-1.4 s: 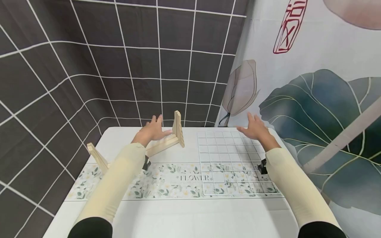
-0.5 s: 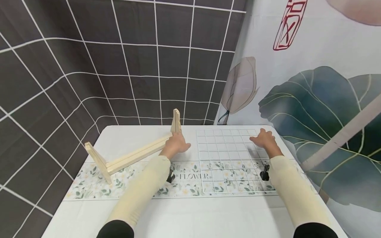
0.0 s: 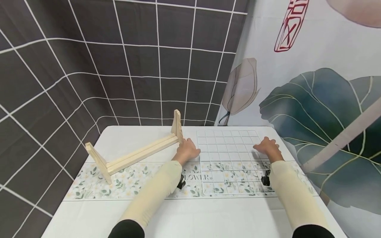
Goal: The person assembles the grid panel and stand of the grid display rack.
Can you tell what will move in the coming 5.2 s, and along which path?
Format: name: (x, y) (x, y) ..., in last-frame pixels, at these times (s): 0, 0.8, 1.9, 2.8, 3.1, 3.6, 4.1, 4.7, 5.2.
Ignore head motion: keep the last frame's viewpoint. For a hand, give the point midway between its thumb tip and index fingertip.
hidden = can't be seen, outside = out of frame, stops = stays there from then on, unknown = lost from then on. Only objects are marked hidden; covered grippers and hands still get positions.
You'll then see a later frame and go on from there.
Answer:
white wire grid panel: (233, 158) (233, 158) (232, 157) (231, 150) (230, 145) (229, 138) (228, 131) (228, 124) (230, 120)
left hand: (196, 146) (204, 155) (207, 155) (204, 148) (202, 144) (199, 135) (197, 128) (194, 121) (194, 118)
right hand: (265, 143) (265, 154) (266, 152) (268, 140) (268, 135) (268, 128) (270, 121) (270, 116) (273, 113)

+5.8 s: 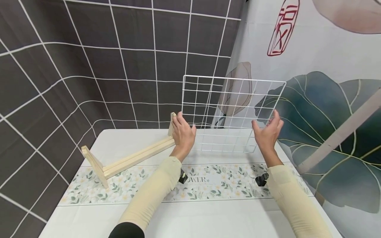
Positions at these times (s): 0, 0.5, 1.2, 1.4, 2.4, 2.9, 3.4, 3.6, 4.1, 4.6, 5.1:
left hand: (189, 119) (189, 119) (189, 119) (190, 119) (191, 122) (178, 122) (138, 124) (120, 126) (87, 145) (84, 152) (85, 150)
right hand: (268, 115) (257, 113) (234, 112) (232, 111) (236, 111) (237, 111) (239, 111) stops

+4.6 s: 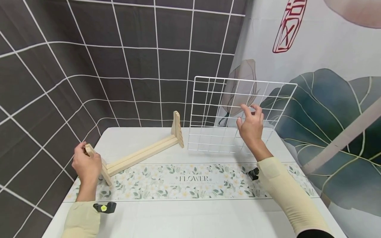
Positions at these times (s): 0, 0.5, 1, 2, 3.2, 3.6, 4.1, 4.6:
wooden rack stand: (142, 154) (143, 153) (147, 151) (156, 147) (173, 145) (179, 145) (187, 144) (195, 145)
left hand: (88, 150) (89, 148) (96, 142) (109, 131) (132, 123) (139, 122) (149, 120) (159, 120)

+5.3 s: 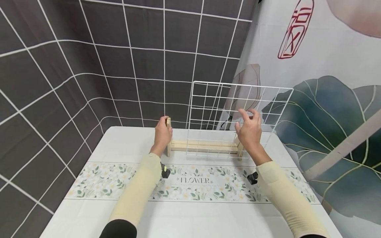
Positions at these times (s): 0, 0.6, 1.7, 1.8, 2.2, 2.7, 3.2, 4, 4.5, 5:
white wire grid panel: (232, 128) (235, 109) (228, 83) (226, 82) (220, 80) (217, 83) stops
right hand: (242, 115) (245, 97) (238, 70) (237, 68) (230, 66) (227, 69) (227, 70) stops

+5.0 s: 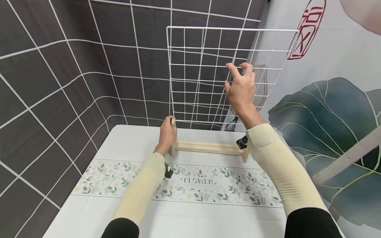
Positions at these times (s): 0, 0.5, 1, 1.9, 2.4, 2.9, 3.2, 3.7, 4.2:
white wire grid panel: (221, 84) (220, 86) (221, 85) (221, 91) (220, 94) (220, 97) stops
right hand: (231, 70) (230, 72) (231, 71) (231, 78) (229, 81) (229, 84) stops

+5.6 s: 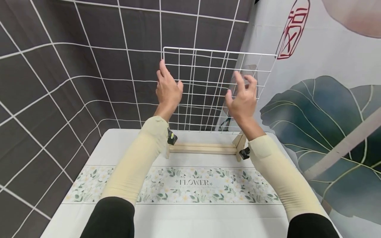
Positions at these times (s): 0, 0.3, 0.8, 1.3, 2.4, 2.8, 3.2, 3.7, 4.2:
white wire grid panel: (212, 98) (211, 98) (212, 98) (212, 100) (211, 109) (211, 111) (210, 112) (209, 116) (208, 119)
left hand: (172, 69) (172, 69) (172, 70) (173, 72) (173, 82) (174, 84) (173, 88) (173, 93) (173, 97)
right hand: (237, 79) (260, 70) (264, 72) (264, 75) (261, 85) (260, 88) (258, 90) (256, 94) (254, 99)

